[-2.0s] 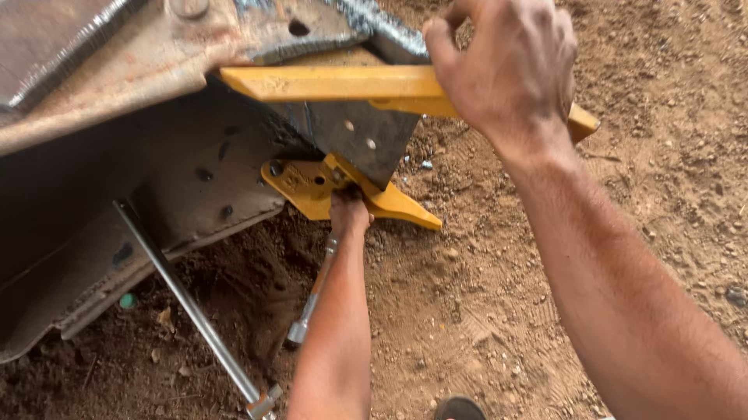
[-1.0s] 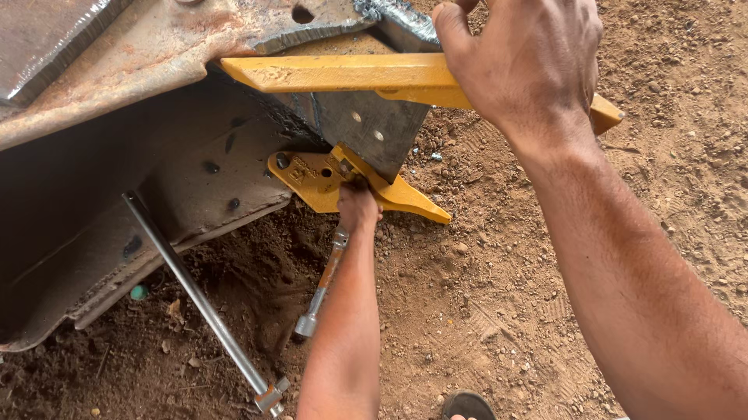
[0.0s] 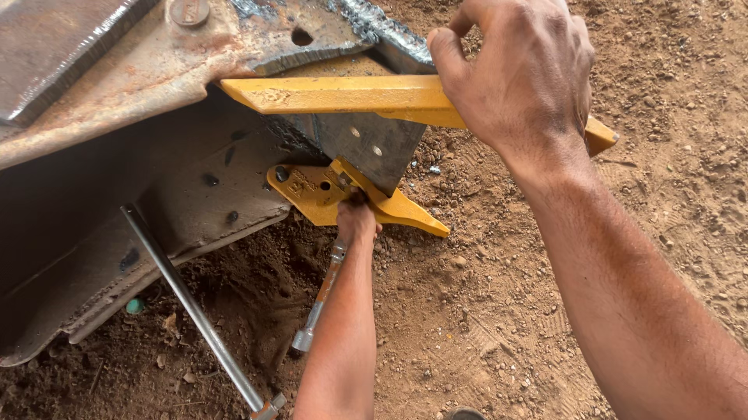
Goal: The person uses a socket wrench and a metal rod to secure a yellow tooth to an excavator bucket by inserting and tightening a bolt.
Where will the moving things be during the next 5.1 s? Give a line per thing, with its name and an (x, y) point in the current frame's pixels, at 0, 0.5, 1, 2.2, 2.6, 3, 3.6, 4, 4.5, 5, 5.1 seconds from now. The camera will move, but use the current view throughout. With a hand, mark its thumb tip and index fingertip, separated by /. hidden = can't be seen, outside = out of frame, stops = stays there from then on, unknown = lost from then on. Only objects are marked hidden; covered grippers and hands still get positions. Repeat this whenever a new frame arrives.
left hand: (355, 191)/(361, 194) (358, 188)/(367, 203) (353, 187)/(368, 203) (354, 191)/(369, 211) (353, 189)/(372, 210) (352, 189)/(371, 209) (358, 192)/(366, 192) (355, 191)/(365, 197) (353, 192)/(366, 202) (353, 193)/(368, 212) (357, 194)/(364, 205)

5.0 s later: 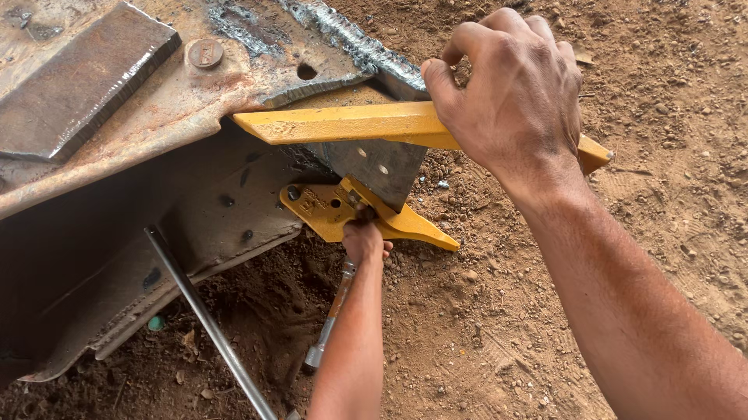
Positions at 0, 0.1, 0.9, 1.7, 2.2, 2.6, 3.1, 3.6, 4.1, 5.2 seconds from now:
dark steel hex nut: (365, 215) (365, 214) (363, 216) hidden hidden hidden (279, 213) stops
left hand: (361, 205)/(376, 223) (364, 206)/(372, 216) (372, 210)/(362, 219) (369, 221)/(370, 232) (353, 226)/(366, 239) (303, 224)/(288, 233) (360, 206)/(343, 199) (357, 193)/(362, 205) (359, 193)/(361, 204) (362, 196)/(346, 187)
right hand: (434, 69)/(454, 63) (432, 69)/(455, 63) (434, 66)/(455, 64) (451, 75)/(473, 83) (455, 79)/(470, 83) (458, 80)/(486, 86) (459, 72)/(482, 70) (447, 67)/(468, 65) (443, 67)/(464, 63) (438, 65)/(462, 69)

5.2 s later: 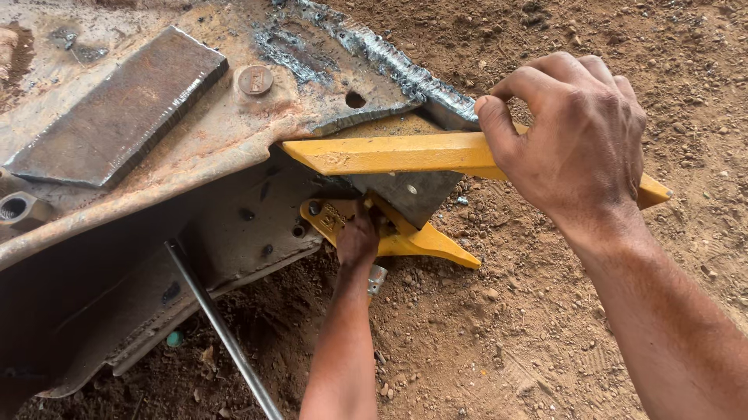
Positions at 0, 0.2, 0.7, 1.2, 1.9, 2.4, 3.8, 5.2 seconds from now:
right hand: (485, 103)/(507, 107) (483, 104)/(506, 107) (484, 105)/(506, 109) (485, 104)/(507, 108) (487, 106)/(505, 106) (488, 105)/(507, 104) (502, 101)/(521, 95) (496, 109)/(503, 110)

